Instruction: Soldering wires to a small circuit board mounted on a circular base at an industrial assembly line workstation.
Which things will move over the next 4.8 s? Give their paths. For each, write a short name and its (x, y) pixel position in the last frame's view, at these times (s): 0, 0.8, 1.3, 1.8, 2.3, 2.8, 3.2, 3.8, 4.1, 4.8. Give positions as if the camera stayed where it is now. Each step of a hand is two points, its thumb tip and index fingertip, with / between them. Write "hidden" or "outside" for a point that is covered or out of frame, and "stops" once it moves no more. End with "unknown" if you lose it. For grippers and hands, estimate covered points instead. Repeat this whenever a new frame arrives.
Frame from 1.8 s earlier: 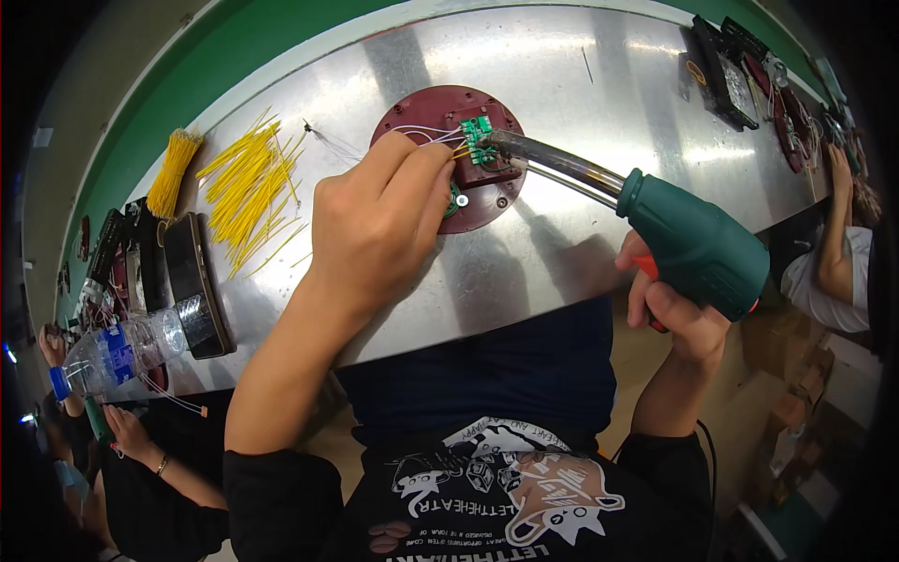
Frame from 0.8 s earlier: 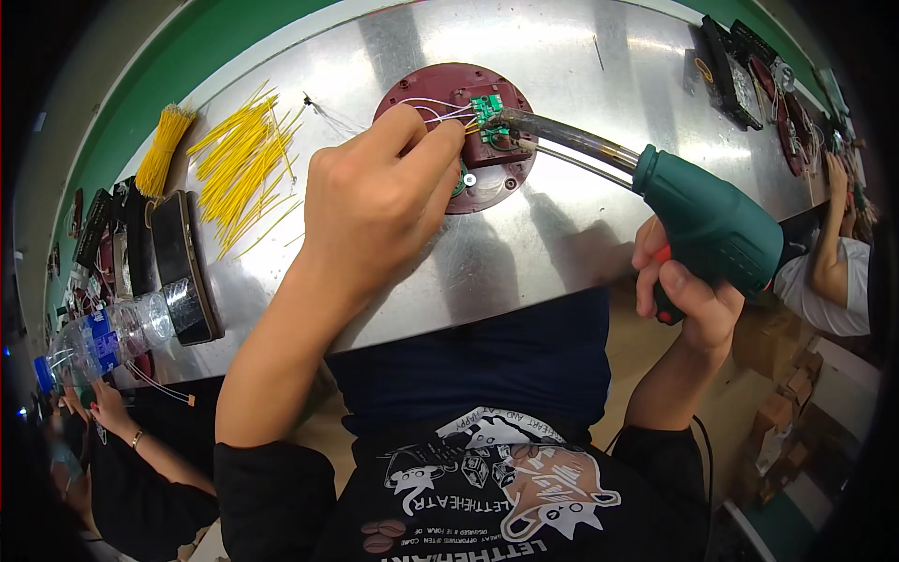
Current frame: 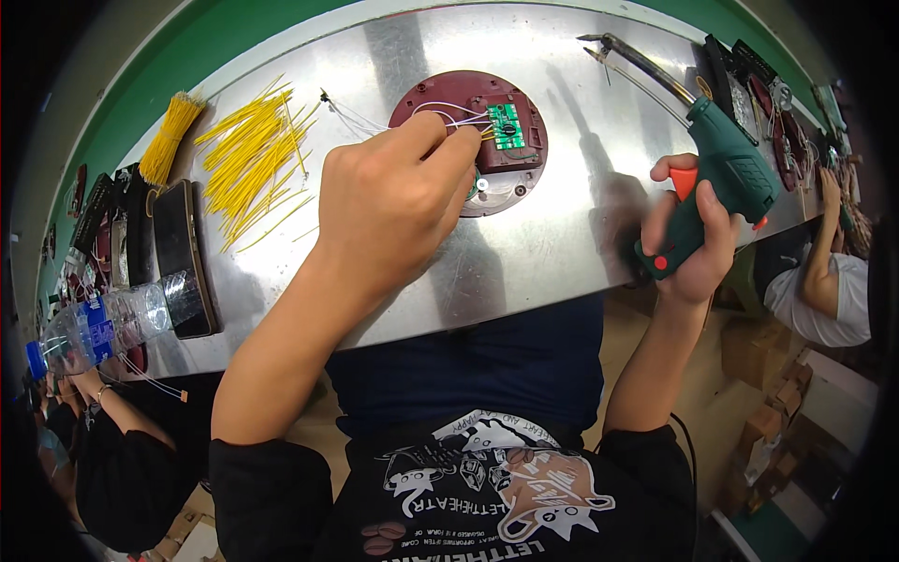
green soldering gun: (728, 162) (726, 159) (741, 169) (746, 176) (740, 174) (746, 178) stops
maroon round base with circuit board: (469, 142) (469, 142) (522, 135) outside stops
tied bundle of yellow wires: (170, 138) (170, 138) (170, 138) (170, 138) (177, 115) (179, 116) (179, 121) hidden hidden (160, 122)
left hand: (465, 162)/(467, 148) (361, 97)/(343, 97) (521, 141)/(518, 89) (414, 47)/(402, 7) (186, 120)/(172, 116) (182, 121)/(174, 120) (187, 129)/(176, 121) (155, 57)/(127, 31) (137, 61)/(103, 43) (181, 123)/(173, 115)
right hand: (711, 178)/(673, 156) (710, 175)/(675, 155) (725, 174)/(698, 151) stops

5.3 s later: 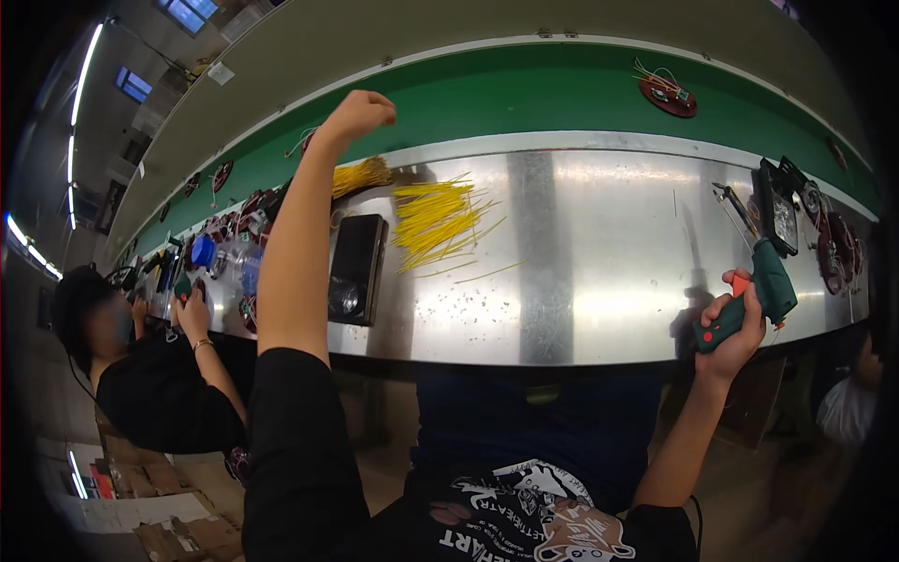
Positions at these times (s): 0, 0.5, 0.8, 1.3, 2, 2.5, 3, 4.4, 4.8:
green soldering gun: (771, 281) (762, 288) (780, 291) (777, 289) (773, 286) (769, 279) (764, 308) (735, 326) (740, 327)
maroon round base with circuit board: (309, 142) (337, 137) (621, 173) (598, 257) stops
pair of thin yellow wires: hidden hidden hidden hidden (471, 192) (548, 210) (474, 223) (605, 252) (606, 251)
left hand: (381, 118)/(384, 104) (340, 117)/(335, 110) (590, 187)/(599, 139) (462, 224)/(454, 209) (455, 199)/(460, 194) (515, 216)/(522, 205) (466, 225)/(464, 215) (589, 259)/(591, 252) (589, 259)/(591, 253)

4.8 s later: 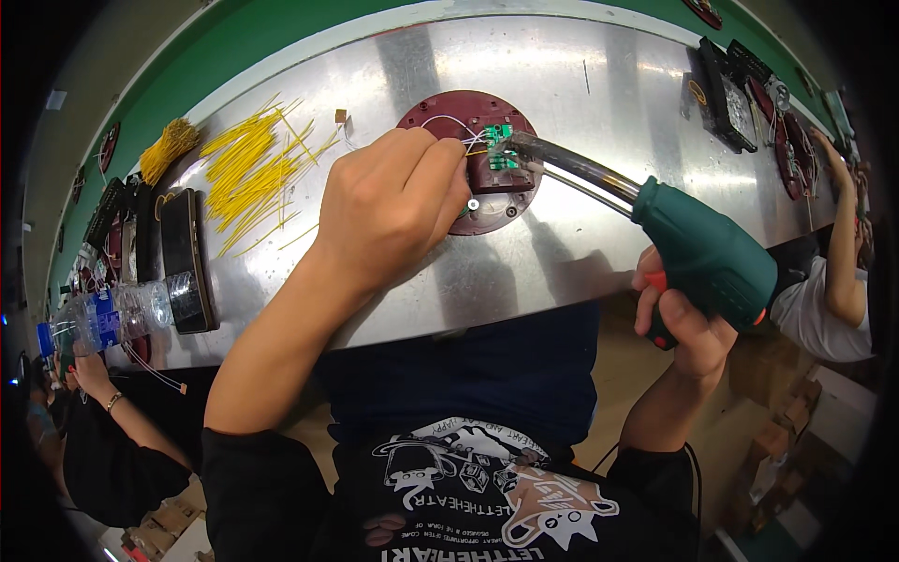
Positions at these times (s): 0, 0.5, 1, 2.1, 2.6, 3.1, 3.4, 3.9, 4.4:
green soldering gun: (704, 253) (713, 255) (704, 257) (728, 227) (702, 178) (712, 185) (725, 181) (749, 188) (750, 190)
maroon round base with circuit board: (469, 162) (469, 162) (469, 162) (469, 162) (469, 162) (469, 162) (487, 172) outside hidden
left hand: (452, 166)/(452, 157) (450, 170)/(455, 155) (455, 173)/(467, 149) (449, 176)/(462, 152) (440, 178)/(462, 159) (455, 165)/(467, 157) (477, 176)/(472, 139) outside outside
right hand: (665, 300)/(655, 221) (672, 300)/(663, 220) (663, 301)/(658, 216) (691, 272)/(675, 200) (669, 194)/(651, 181) (683, 195)/(660, 196) (684, 183)/(668, 188) (724, 184)/(704, 169) (728, 187)/(706, 169)

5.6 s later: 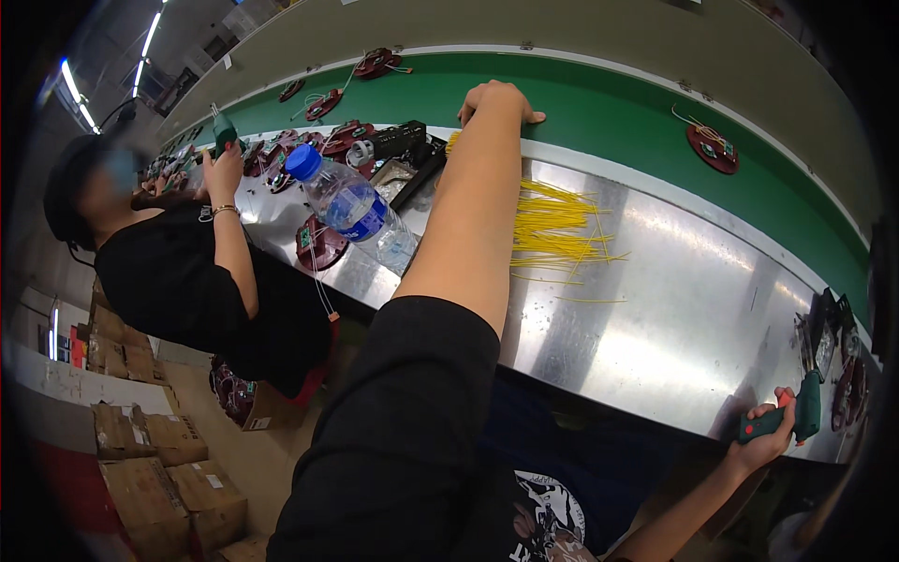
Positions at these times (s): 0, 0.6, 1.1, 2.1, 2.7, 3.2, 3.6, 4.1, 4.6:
left hand: (543, 122)/(503, 105) (563, 128)/(521, 107) (579, 133)/(536, 109) (531, 132)/(497, 111) (461, 50)/(411, 45) (510, 115)/(480, 91) (539, 138)/(508, 118) (560, 143)/(526, 124) (575, 150)/(540, 122)

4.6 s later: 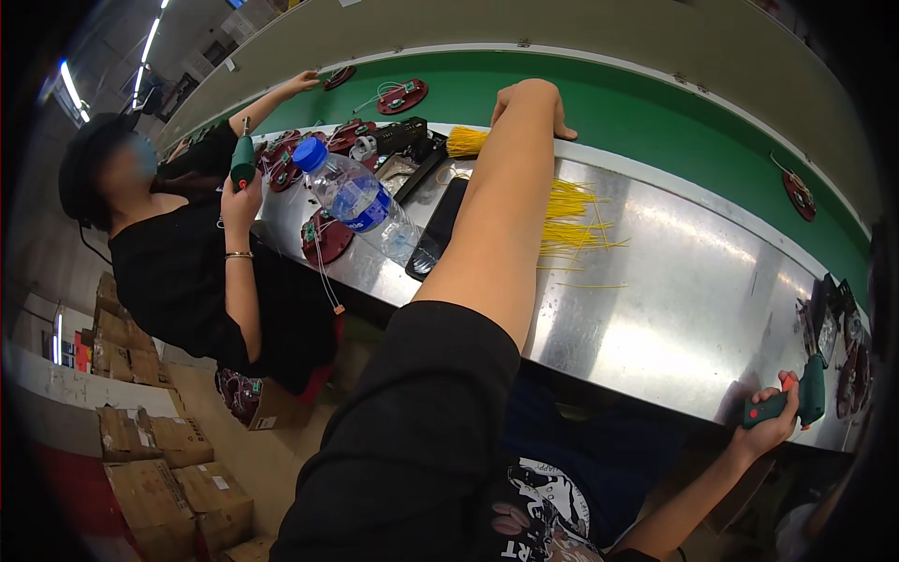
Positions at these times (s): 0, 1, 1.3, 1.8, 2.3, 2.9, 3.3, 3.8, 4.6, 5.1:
green soldering gun: (812, 389) (810, 386) (808, 390) (807, 392) (809, 390) (810, 389) (812, 392) (766, 411) (758, 412) (771, 422)
maroon round base with circuit board: (402, 97) (402, 97) (402, 97) (488, 91) (723, 283) (688, 299) stops
pair of thin yellow wires: hidden hidden hidden hidden hidden hidden (583, 185) (697, 297) stops
left hand: (571, 143)/(537, 117) (593, 135)/(563, 109) (497, 94)/(488, 82) (473, 93)/(460, 82) (709, 275)/(708, 239) (554, 209)/(550, 204) (569, 192)/(568, 189) (680, 295)/(688, 289) (675, 295)/(683, 289) (676, 298)/(680, 292)
right hand: (797, 386)/(788, 370) (795, 381)/(788, 367) (793, 385)/(787, 370) (791, 384)/(787, 372) (795, 382)/(790, 369) (793, 384)/(788, 369) (795, 388)/(790, 372) (738, 422)/(757, 380) (725, 428)/(742, 387) (735, 434)/(755, 392)

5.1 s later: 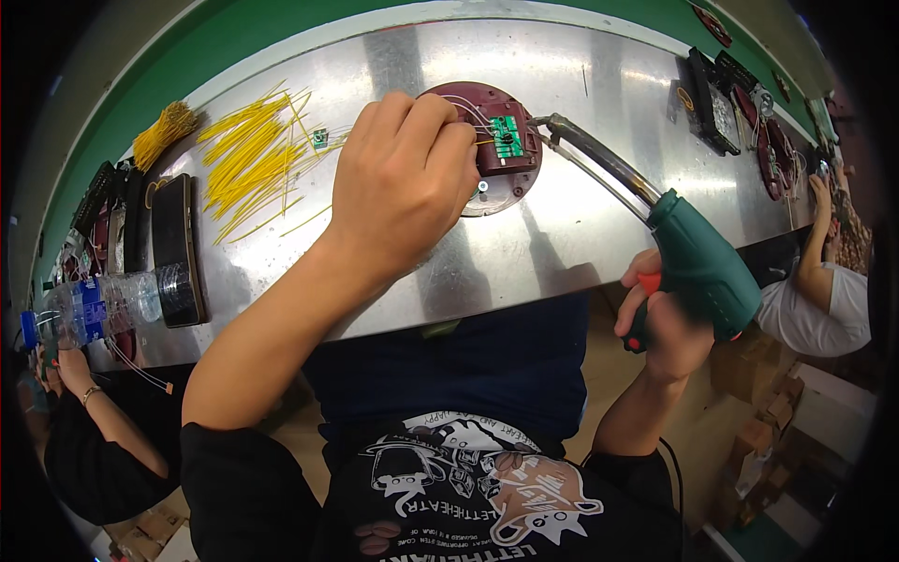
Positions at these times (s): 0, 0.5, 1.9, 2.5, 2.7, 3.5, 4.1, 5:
green soldering gun: (701, 264) (695, 265) (678, 256) (726, 176) (710, 165) (727, 181) (723, 172) (720, 171)
maroon round base with circuit board: (475, 148) (475, 148) (475, 148) (475, 148) (457, 152) hidden hidden hidden
left hand: (462, 153)/(460, 142) (458, 157)/(456, 151) (470, 162)/(479, 144) (488, 174)/(483, 168) (488, 173)/(479, 169) (602, 81)/(592, 16) (46, 259)/(47, 256) unknown
right hand: (650, 300)/(656, 226) (649, 300)/(659, 225) (633, 298)/(634, 229) (705, 190)/(678, 176) (697, 182)/(674, 165) (711, 178)/(688, 166) (708, 169)/(686, 159) (694, 179)/(677, 173)

